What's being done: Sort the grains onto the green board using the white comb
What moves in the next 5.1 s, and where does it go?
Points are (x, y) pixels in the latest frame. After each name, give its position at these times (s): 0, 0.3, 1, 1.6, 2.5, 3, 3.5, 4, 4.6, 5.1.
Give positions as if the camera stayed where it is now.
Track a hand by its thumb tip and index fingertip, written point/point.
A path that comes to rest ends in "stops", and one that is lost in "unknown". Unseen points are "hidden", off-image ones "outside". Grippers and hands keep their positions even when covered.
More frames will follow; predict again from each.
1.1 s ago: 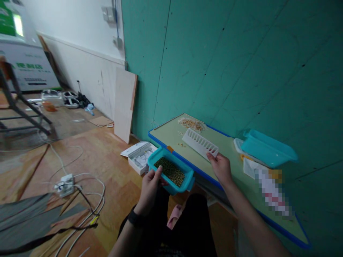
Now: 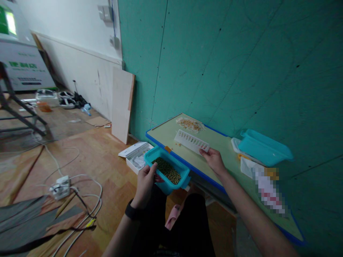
white slotted plastic comb: (191, 142) (186, 151) (209, 138) (207, 139) (204, 139) (201, 139) (199, 140) (198, 141) (210, 151) (200, 156)
left hand: (159, 163)/(156, 172) (159, 161)/(156, 170) (162, 170)/(161, 181) (161, 171)/(160, 180) (162, 171)/(160, 179) (161, 171)/(160, 179) (161, 171)/(161, 180) (162, 171)/(161, 180) (162, 171)/(161, 179) (162, 166)/(159, 176)
right hand: (199, 149)/(198, 148) (195, 158)/(192, 157) (215, 142)/(215, 143) (213, 142)/(214, 144) (211, 143)/(211, 144) (209, 144)/(209, 145) (208, 144)/(208, 145) (207, 145)/(207, 146) (217, 158)/(216, 159) (209, 163)/(206, 162)

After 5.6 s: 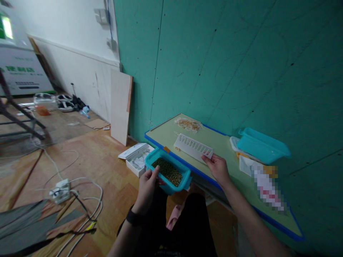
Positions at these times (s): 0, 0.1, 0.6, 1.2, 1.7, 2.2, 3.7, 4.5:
white slotted plastic comb: (193, 148) (192, 153) (208, 139) (206, 140) (202, 142) (198, 143) (211, 169) (197, 152)
right hand: (201, 156)/(200, 156) (201, 160)/(199, 160) (214, 144)/(214, 145) (212, 145)/(212, 146) (209, 147)/(209, 147) (206, 149)/(205, 149) (219, 186)/(218, 183) (205, 162)/(203, 161)

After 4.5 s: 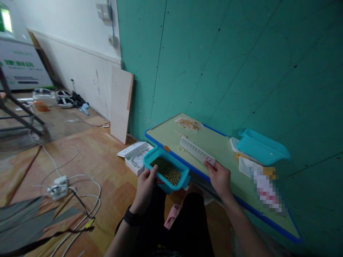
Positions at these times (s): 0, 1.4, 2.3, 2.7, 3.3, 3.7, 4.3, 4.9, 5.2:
white slotted plastic comb: (197, 152) (176, 157) (174, 152) (196, 149) (197, 129) (194, 131) (193, 130) (191, 130) (190, 131)
right hand: (205, 162)/(203, 161) (191, 168)/(186, 163) (189, 164)/(183, 158) (206, 162)/(204, 159) (201, 133)/(202, 134) (199, 135)/(200, 135) (199, 134)/(199, 135) (197, 135)/(198, 135) (196, 135)/(197, 135)

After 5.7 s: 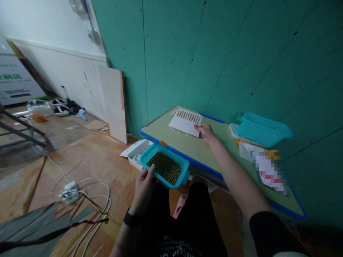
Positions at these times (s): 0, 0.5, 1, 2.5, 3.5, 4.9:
white slotted plastic comb: (185, 122) (184, 123) (181, 125) (179, 127) (180, 130) (199, 143)
right hand: (192, 126)/(194, 126) (190, 126)/(192, 127) (188, 127)/(190, 128) (187, 131)/(189, 130) (186, 136)/(189, 134) (205, 150)/(206, 148)

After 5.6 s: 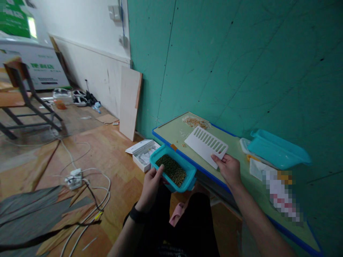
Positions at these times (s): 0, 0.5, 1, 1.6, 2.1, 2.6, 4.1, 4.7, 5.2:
white slotted plastic comb: (206, 146) (200, 147) (195, 148) (169, 136) (182, 131) (208, 135) (224, 144) (221, 129) (217, 129)
right hand: (211, 154)/(211, 154) (206, 155)/(206, 152) (203, 155)/(203, 154) (180, 148)/(174, 143) (185, 141)/(182, 140) (215, 147)/(210, 143) (235, 154)/(230, 152) (220, 137)/(220, 134) (217, 136)/(217, 131)

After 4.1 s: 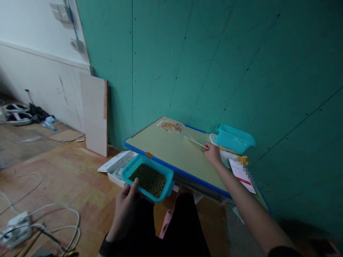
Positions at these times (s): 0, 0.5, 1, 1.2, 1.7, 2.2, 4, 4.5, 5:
white slotted plastic comb: (196, 143) (192, 129) (189, 130) (188, 130) (185, 129) (181, 128) (172, 127) (175, 127) (170, 124)
left hand: (139, 181)/(139, 187) (139, 179)/(140, 184) (140, 174)/(139, 182) (140, 174)/(140, 182) stops
right hand: (206, 149)/(202, 149) (192, 137)/(192, 134) (189, 137)/(189, 132) (189, 136)/(188, 131) (186, 135)/(186, 131) (184, 133)/(184, 131) (178, 133)/(178, 132) (180, 132)/(180, 132) (175, 129)/(176, 128)

